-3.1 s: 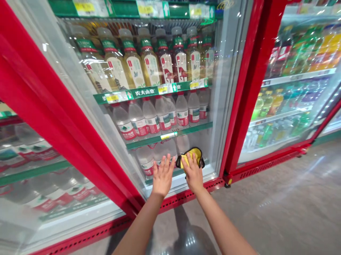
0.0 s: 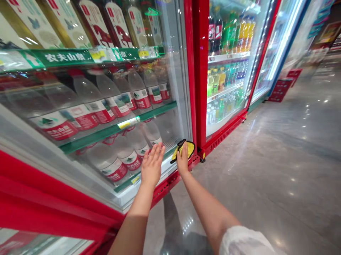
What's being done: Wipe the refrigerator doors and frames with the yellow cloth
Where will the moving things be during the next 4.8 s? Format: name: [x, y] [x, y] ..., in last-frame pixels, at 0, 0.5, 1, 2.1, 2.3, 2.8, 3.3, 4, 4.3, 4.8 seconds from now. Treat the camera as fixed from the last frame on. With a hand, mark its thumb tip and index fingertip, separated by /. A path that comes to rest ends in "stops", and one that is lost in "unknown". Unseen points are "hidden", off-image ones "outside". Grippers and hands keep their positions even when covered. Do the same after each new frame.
yellow cloth with black trim: [183, 151] [185, 140] [182, 146] [184, 141] [185, 152] [179, 148] [170, 148] [165, 153] [163, 148] [163, 149]
left hand: [158, 162]/[164, 147] [153, 181]/[155, 164] [150, 183]/[153, 167] [149, 188]/[152, 171] [146, 191]/[149, 173] [144, 192]/[144, 174] [139, 195]/[140, 176] [142, 191]/[140, 175] [144, 187]/[143, 172] [143, 188]/[142, 171]
right hand: [179, 152]/[184, 142] [180, 147]/[182, 135] [182, 154]/[177, 141] [180, 152]/[179, 138] [180, 152]/[186, 140] [174, 158]/[169, 148] [166, 160]/[157, 152] [161, 160]/[152, 150] stops

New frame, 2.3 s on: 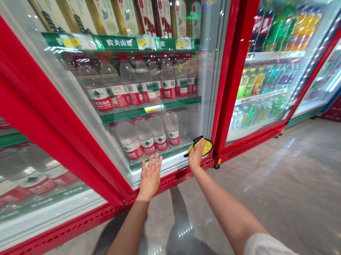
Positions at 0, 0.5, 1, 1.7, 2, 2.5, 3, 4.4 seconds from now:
yellow cloth with black trim: [200, 147] [195, 141] [186, 139] [180, 141] [180, 137] [180, 137] [180, 139] [159, 158]
left hand: [156, 173]/[162, 156] [154, 173]/[157, 156] [150, 174]/[154, 157] [153, 171]/[154, 155] [155, 168]/[157, 153] [154, 168]/[156, 151] [149, 170]/[149, 154] [123, 184]/[120, 166]
right hand: [195, 146]/[204, 135] [188, 150]/[185, 139] [180, 150]/[173, 139] [175, 148]/[169, 136] [174, 146]/[168, 134] [174, 147]/[168, 136] [174, 150]/[169, 138] [158, 167]/[142, 164]

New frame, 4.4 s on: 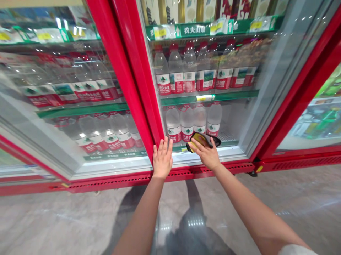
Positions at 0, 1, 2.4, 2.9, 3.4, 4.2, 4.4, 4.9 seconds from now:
yellow cloth with black trim: [202, 142] [188, 159] [208, 160] [222, 155] [209, 157] [188, 159] [173, 161] [158, 152]
left hand: [170, 156]/[171, 140] [164, 167]/[164, 155] [190, 167]/[199, 156] [198, 167]/[208, 156] [199, 165]/[208, 155] [159, 172]/[170, 161] [142, 173]/[152, 162] [139, 168]/[142, 157]
right hand: [199, 151]/[187, 144] [185, 168]/[173, 166] [209, 168]/[199, 162] [217, 162]/[218, 149] unknown

